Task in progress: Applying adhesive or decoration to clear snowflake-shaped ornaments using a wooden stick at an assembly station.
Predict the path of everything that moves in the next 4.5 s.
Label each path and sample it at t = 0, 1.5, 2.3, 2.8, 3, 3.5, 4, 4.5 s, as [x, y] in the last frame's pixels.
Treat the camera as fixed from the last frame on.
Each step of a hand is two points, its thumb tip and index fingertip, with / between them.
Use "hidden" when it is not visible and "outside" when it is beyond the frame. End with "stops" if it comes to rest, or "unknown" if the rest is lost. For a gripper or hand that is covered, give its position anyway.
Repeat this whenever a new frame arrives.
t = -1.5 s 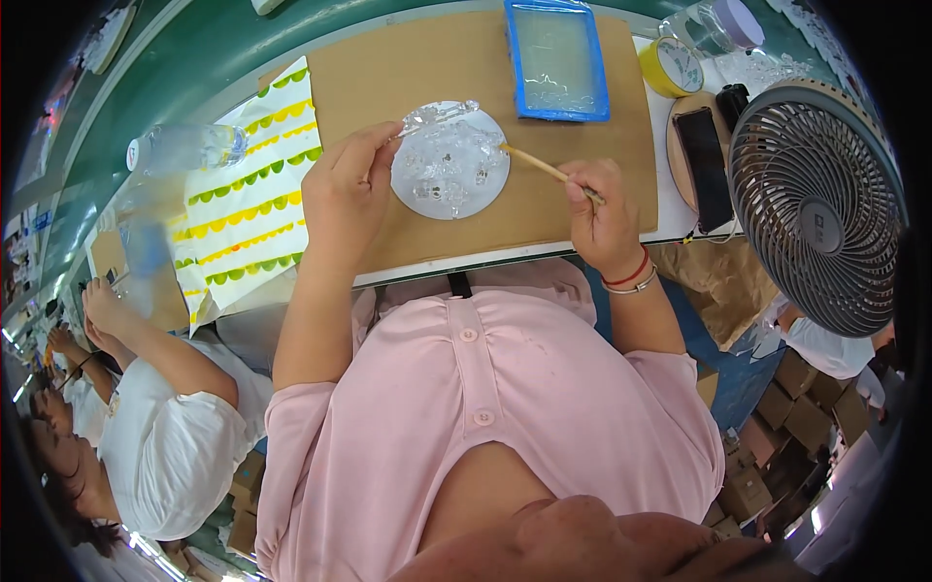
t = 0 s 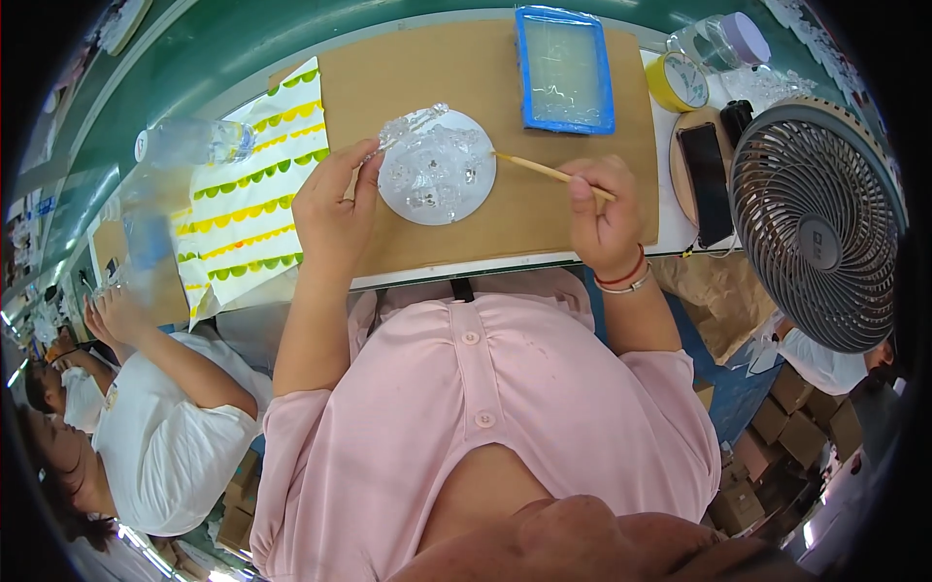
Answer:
clear cross ornament on white round base: [435, 164] [435, 167] [432, 192] [430, 182] stops
wooden stick: [553, 173] [508, 226] [527, 226] [525, 202] [527, 198] [529, 220] [526, 226] [532, 217]
left hand: [375, 158]/[372, 144] [383, 160]/[375, 145] [393, 223]/[383, 139] [414, 228]/[397, 159] [434, 227]/[398, 157] [432, 230]/[407, 143] [449, 222]/[406, 160] [448, 228]/[400, 145]
right hand: [573, 175]/[583, 169] [527, 231]/[534, 232] [545, 231]/[551, 231] [538, 214]/[544, 211] [542, 207]/[548, 204] [542, 222]/[548, 219] [538, 235]/[546, 236] [547, 230]/[553, 230]

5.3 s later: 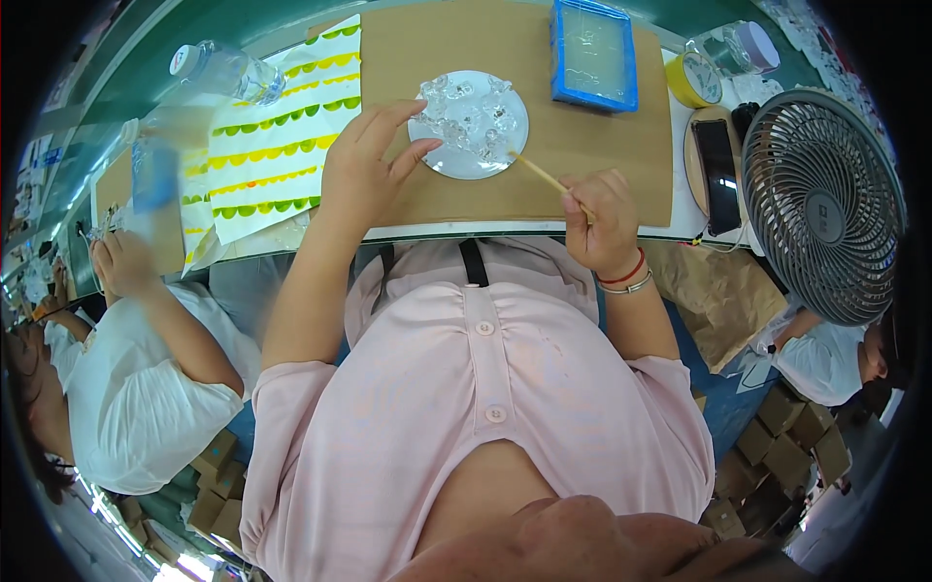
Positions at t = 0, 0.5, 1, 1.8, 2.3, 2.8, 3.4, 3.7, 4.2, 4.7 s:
wooden stick: [552, 180] [546, 190] [588, 178] [629, 102] [577, 160] [549, 161] [565, 159] [564, 154] [538, 190] [561, 147]
left hand: [433, 143]/[418, 106] [435, 149]/[420, 130] [454, 167]/[429, 138] [461, 158]/[434, 111] [468, 174]/[432, 109] [436, 146]/[421, 113] [453, 149]/[451, 132] [445, 158]/[443, 142] stops
right hand: [568, 187]/[573, 187] [565, 201]/[569, 201] [601, 190]/[611, 188] [644, 102]/[654, 103] [598, 164]/[607, 162] [573, 160]/[578, 159] [598, 166]/[598, 164] [584, 155]/[590, 150] [554, 188]/[561, 185] [575, 147]/[581, 144]

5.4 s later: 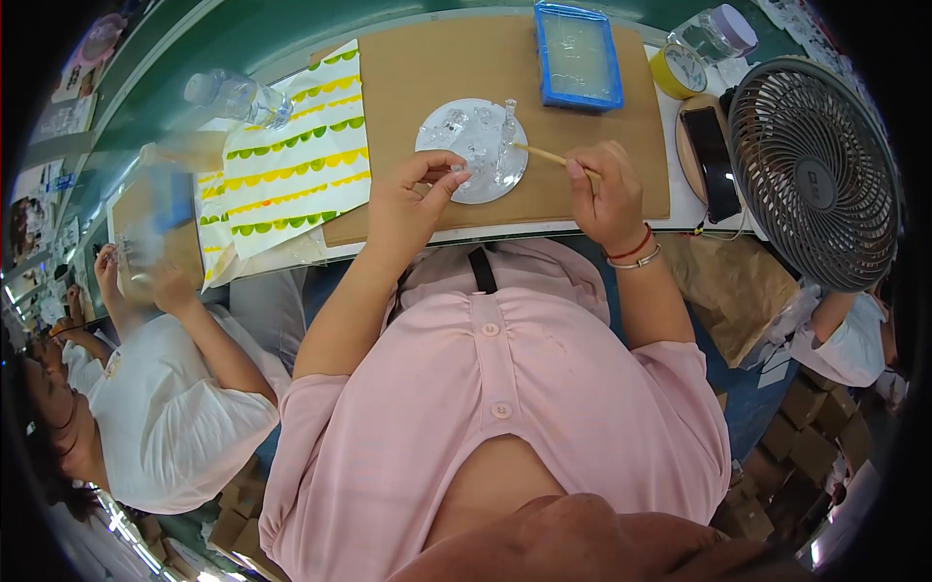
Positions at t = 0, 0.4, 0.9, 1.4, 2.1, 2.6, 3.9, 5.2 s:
clear cross ornament on white round base: [473, 150] [480, 149] [488, 146] [518, 137] [567, 132] [563, 134] [546, 140] outside
wooden stick: [555, 159] [556, 175] [557, 192] [546, 193] [523, 223] [588, 176] [625, 160] [581, 141]
left hand: [461, 175]/[455, 163] [469, 175]/[463, 164] [472, 176]/[468, 164] [488, 176]/[480, 161] [496, 175]/[492, 164] [495, 179]/[490, 165] [476, 155]/[479, 144] [467, 157]/[463, 150]
right hand: [573, 163]/[578, 160] [572, 178]/[578, 177] [576, 189]/[579, 188] [564, 202]/[567, 202] [537, 231]/[549, 229] [595, 175]/[601, 172] [665, 210]/[670, 201] [552, 193]/[548, 172]

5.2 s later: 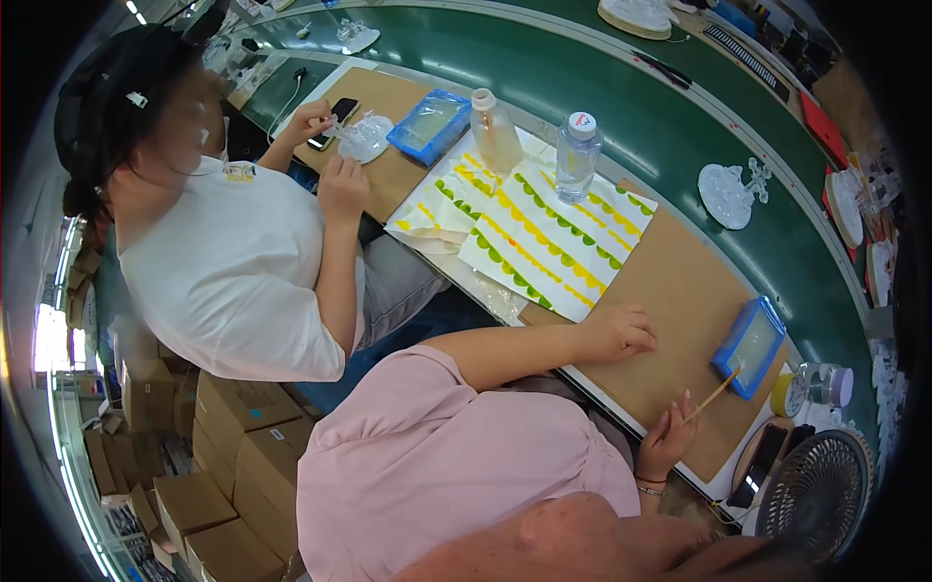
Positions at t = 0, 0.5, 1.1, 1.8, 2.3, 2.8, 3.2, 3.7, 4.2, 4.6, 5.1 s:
wooden stick: [709, 399] [703, 381] [695, 360] [695, 353] [687, 357] [680, 367] [695, 372] [711, 390] [711, 376] [706, 393] [693, 390]
clear cross ornament on white round base: [358, 36] [358, 36] [358, 36] [358, 36] [358, 36] [358, 36] [358, 36] [358, 36] [358, 36] [358, 36] [521, 74]
left hand: [649, 352]/[652, 346] [623, 320]/[623, 322] [620, 313]/[637, 314] [618, 293]/[642, 300] [616, 303]/[631, 302] [631, 317]/[638, 314] [652, 342]/[642, 333] [660, 381]/[668, 363] [629, 384]/[639, 378] [530, 92]/[537, 61] [516, 46]/[527, 41]
right hand: [665, 414]/[676, 401] [650, 406]/[657, 396] [653, 397]/[665, 386] [651, 393]/[662, 385] [646, 406]/[652, 397] [640, 410]/[648, 398] [650, 408]/[659, 396] [663, 410]/[676, 395] [650, 397]/[674, 380] [648, 402]/[673, 382] [639, 401]/[652, 385]

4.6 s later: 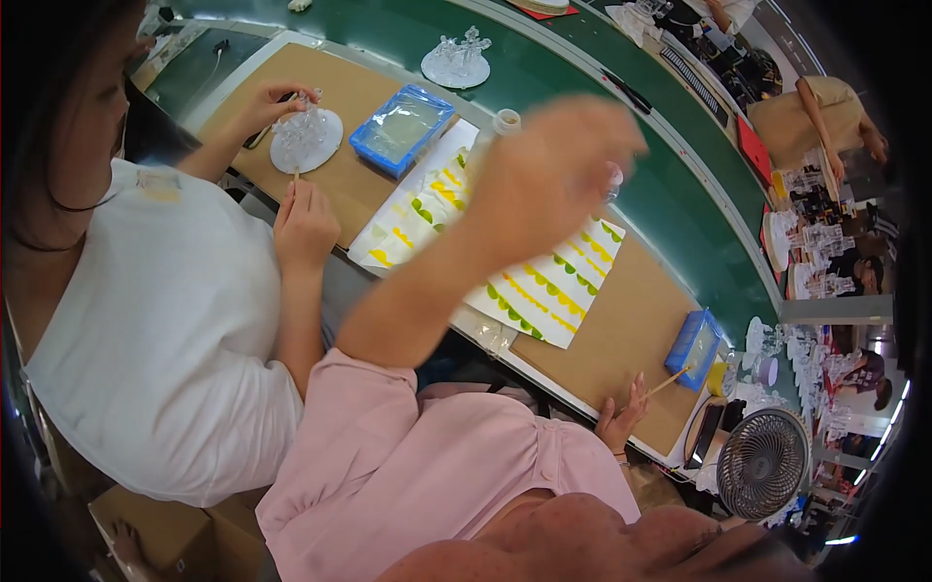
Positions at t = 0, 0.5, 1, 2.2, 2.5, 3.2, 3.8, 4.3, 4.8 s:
wooden stick: [661, 386] [647, 383] [627, 348] [695, 370] [697, 374] [713, 401] [698, 375] [705, 375] [707, 369]
clear cross ornament on white round base: [456, 63] [476, 76] [551, 36] [627, 359] [647, 387] [645, 353] [646, 363] [636, 365] [636, 366]
left hand: [605, 156]/[625, 129] [480, 46]/[491, 41] [537, 6]/[546, 7] [626, 341]/[634, 326] [630, 390]/[649, 377] [613, 420]/[617, 398] [627, 349]/[642, 336] [623, 345]/[631, 334] [613, 347]/[624, 331]
right hand: [609, 399]/[632, 381] [601, 398]/[614, 385] [590, 384]/[604, 370] [711, 387]/[710, 384] [720, 393]/[715, 386] [731, 421]/[727, 415] [716, 381]/[712, 381] [717, 371]/[714, 374] [721, 363]/[717, 366]

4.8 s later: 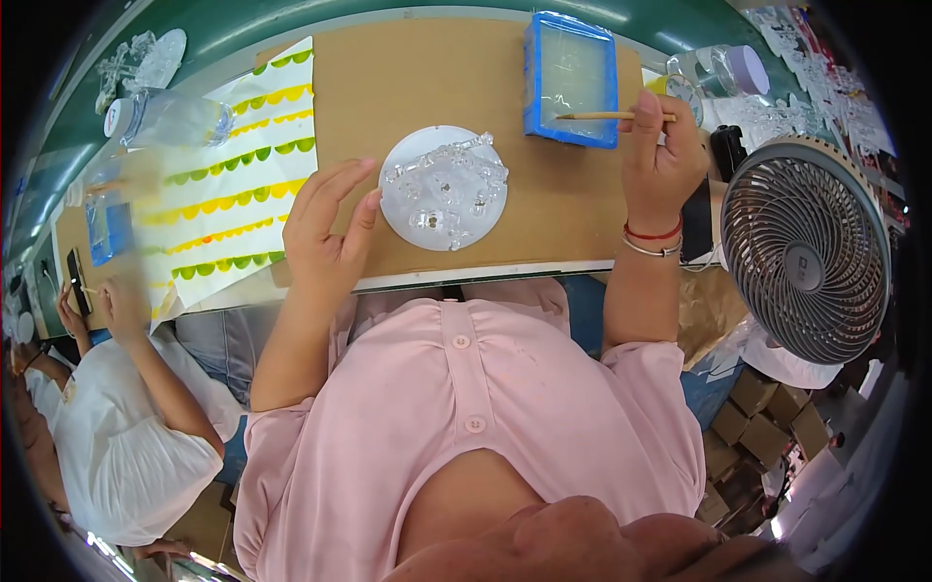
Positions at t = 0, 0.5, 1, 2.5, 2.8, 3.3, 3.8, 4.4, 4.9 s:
wooden stick: [612, 115] [588, 122] [606, 130] [484, 236] [481, 223] [462, 223] [435, 229] [426, 214] [482, 195]
left hand: [377, 193]/[368, 163] [394, 192]/[393, 160] [395, 188]/[392, 154] [399, 181]/[407, 163] [400, 181]/[409, 161] [401, 188]/[416, 162] [408, 182]/[419, 161] [406, 195]/[419, 159] [399, 192]/[415, 159]
right hand: [632, 93]/[634, 101] [611, 111]/[614, 116] [640, 124]/[640, 125] [498, 269]/[509, 251] [517, 249]/[524, 233] [490, 235]/[495, 225] [448, 265]/[454, 253] [431, 226]/[437, 222] [496, 195]/[508, 197]

